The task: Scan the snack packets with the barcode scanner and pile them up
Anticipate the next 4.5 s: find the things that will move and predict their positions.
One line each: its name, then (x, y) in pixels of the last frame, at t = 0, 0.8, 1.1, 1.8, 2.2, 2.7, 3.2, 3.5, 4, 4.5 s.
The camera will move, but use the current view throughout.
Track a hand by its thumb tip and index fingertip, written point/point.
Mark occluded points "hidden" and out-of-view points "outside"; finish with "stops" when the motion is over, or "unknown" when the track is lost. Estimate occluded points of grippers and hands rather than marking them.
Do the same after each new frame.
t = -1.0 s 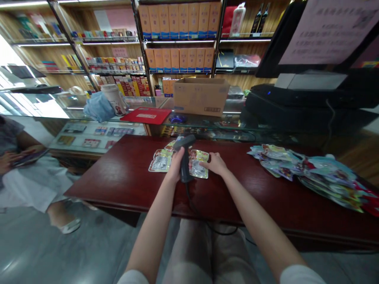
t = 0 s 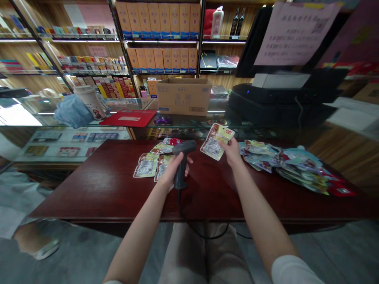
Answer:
black barcode scanner: (182, 161) (214, 166) (217, 170) (213, 165) (212, 165) (210, 163) (209, 161) (207, 160) (187, 155) (156, 164)
yellow-green snack packet: (217, 141) (246, 144) (246, 144) (263, 143) (276, 149) (266, 152) (259, 158) (259, 157) (264, 157) (264, 157)
left hand: (183, 152)/(192, 160) (221, 158)/(221, 168) (224, 162)/(226, 175) (218, 157)/(222, 168) (218, 156)/(221, 167) (216, 155)/(220, 165) (214, 152)/(219, 163) (212, 151)/(217, 163) (189, 146)/(196, 155) (153, 156)/(160, 163)
right hand: (217, 142)/(222, 136) (246, 144)/(250, 140) (246, 144)/(250, 140) (265, 142)/(269, 140) (278, 145)/(292, 138) (270, 148)/(270, 146) (257, 151)/(260, 146) (255, 151)/(255, 145) (223, 150)/(220, 149) (181, 148)/(182, 147)

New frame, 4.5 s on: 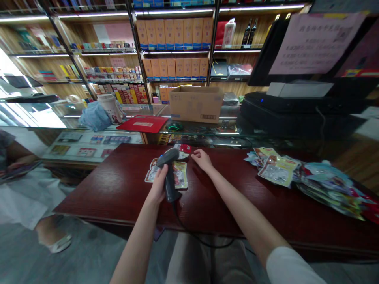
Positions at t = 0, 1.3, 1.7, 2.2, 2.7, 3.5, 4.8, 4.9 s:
black barcode scanner: (169, 171) (169, 177) (194, 173) (218, 179) (221, 183) (220, 182) (225, 186) (229, 189)
yellow-green snack packet: (182, 155) (199, 155) (232, 152) (250, 154) (249, 156) (256, 155) (304, 202) (304, 203)
left hand: (167, 164)/(172, 170) (168, 168)/(175, 175) (198, 165)/(200, 173) (227, 171)/(225, 179) (229, 177)/(226, 182) (228, 175)/(227, 183) (233, 180)/(230, 186) (238, 184)/(234, 191)
right hand: (192, 155)/(193, 154) (206, 166)/(208, 158) (235, 165)/(234, 150) (254, 155)/(253, 152) (253, 155)/(249, 151) (258, 159)/(261, 152) (320, 207)/(320, 203) (320, 208)/(319, 205)

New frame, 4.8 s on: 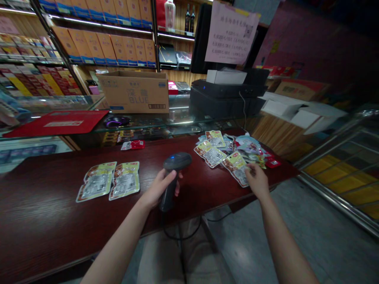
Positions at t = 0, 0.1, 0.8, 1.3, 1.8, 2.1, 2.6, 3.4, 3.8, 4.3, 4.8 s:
black barcode scanner: (172, 177) (176, 180) (166, 174) (129, 166) (121, 171) (119, 171) (120, 170) (157, 165) (158, 167) stops
small red snack packet: (133, 145) (133, 145) (133, 145) (133, 145) (132, 145) (134, 146) (144, 142) (177, 139) (178, 142) (180, 140) (211, 139)
left hand: (177, 170)/(179, 176) (182, 173)/(184, 179) (167, 165)/(174, 172) (123, 157)/(140, 162) (116, 159)/(128, 165) (114, 157)/(126, 166) (115, 157)/(127, 166) (161, 152)/(165, 159) (159, 154)/(165, 162) (160, 156)/(166, 164) (161, 156)/(167, 165)
right hand: (245, 169)/(246, 166) (246, 169)/(245, 167) (221, 151)/(221, 146) (152, 143)/(150, 141) (141, 145)/(141, 139) (141, 148)/(141, 143) (150, 145)/(151, 140) (176, 147)/(182, 145) (177, 148)/(182, 145) (179, 147)/(184, 144) (210, 141)/(213, 134)

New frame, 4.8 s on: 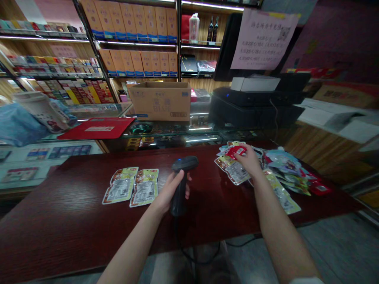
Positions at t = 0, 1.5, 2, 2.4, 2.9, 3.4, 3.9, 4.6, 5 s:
black barcode scanner: (181, 181) (174, 181) (136, 190) (133, 195) (138, 194) (170, 178) (189, 181) (185, 183) (180, 179)
small red snack packet: (236, 151) (253, 177) stops
yellow-green snack packet: (144, 188) (144, 188) (146, 195) (151, 195) (159, 188) (203, 156) (212, 154) (219, 154) (249, 158)
left hand: (185, 170)/(188, 178) (177, 172)/(183, 179) (130, 185)/(143, 185) (129, 189)/(141, 189) (135, 188)/(146, 188) (171, 169)/(177, 175) (194, 172)/(195, 177) (186, 173)/(191, 178) (181, 170)/(187, 176)
right hand: (234, 153)/(238, 146) (211, 165)/(209, 162) (153, 179)/(160, 172) (158, 181)/(162, 174) (162, 178)/(168, 170) (203, 147)/(207, 146) (211, 148)/(214, 145) (219, 148)/(224, 147) (250, 152)/(259, 147)

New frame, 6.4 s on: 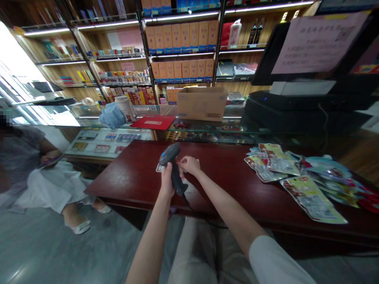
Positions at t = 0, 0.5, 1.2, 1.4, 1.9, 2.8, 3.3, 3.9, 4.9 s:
black barcode scanner: (174, 166) (158, 173) (161, 173) (162, 173) (175, 170) (231, 172) stops
yellow-green snack packet: (160, 166) (160, 166) (171, 163) (175, 162) (199, 149) (246, 147) (248, 148) (265, 151) (285, 161)
left hand: (171, 162)/(177, 163) (154, 170)/(163, 172) (156, 168)/(164, 169) (158, 168)/(165, 170) (172, 164)/(180, 167) (239, 166)/(235, 172) (237, 166)/(236, 173) stops
right hand: (176, 162)/(181, 164) (173, 164)/(177, 165) (177, 166)/(179, 165) (181, 164)/(183, 162) (203, 157)/(208, 154) (247, 155)/(249, 151) (248, 155)/(250, 150) (268, 153)/(272, 148) (286, 163)/(295, 158)

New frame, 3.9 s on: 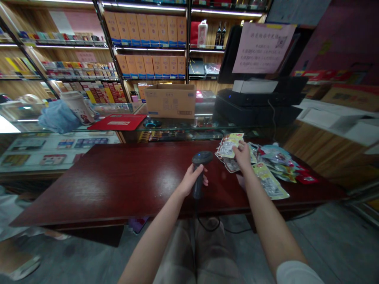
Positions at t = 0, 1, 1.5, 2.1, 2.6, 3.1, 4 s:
black barcode scanner: (199, 171) (199, 171) (200, 170) (225, 171) (245, 176) (281, 170) (301, 150)
yellow-green snack packet: (230, 145) (246, 152) stops
left hand: (203, 165)/(203, 168) (203, 166)/(204, 168) (204, 165)/(203, 166) (235, 178)/(224, 170) (227, 177)/(225, 172) (214, 168)/(212, 165) (237, 148)/(230, 142)
right hand: (232, 147)/(236, 141) (247, 154)/(253, 148) (228, 166)/(227, 162) (225, 189)/(222, 173) (237, 180)/(238, 178) (273, 171)/(272, 175) (296, 148)/(288, 146)

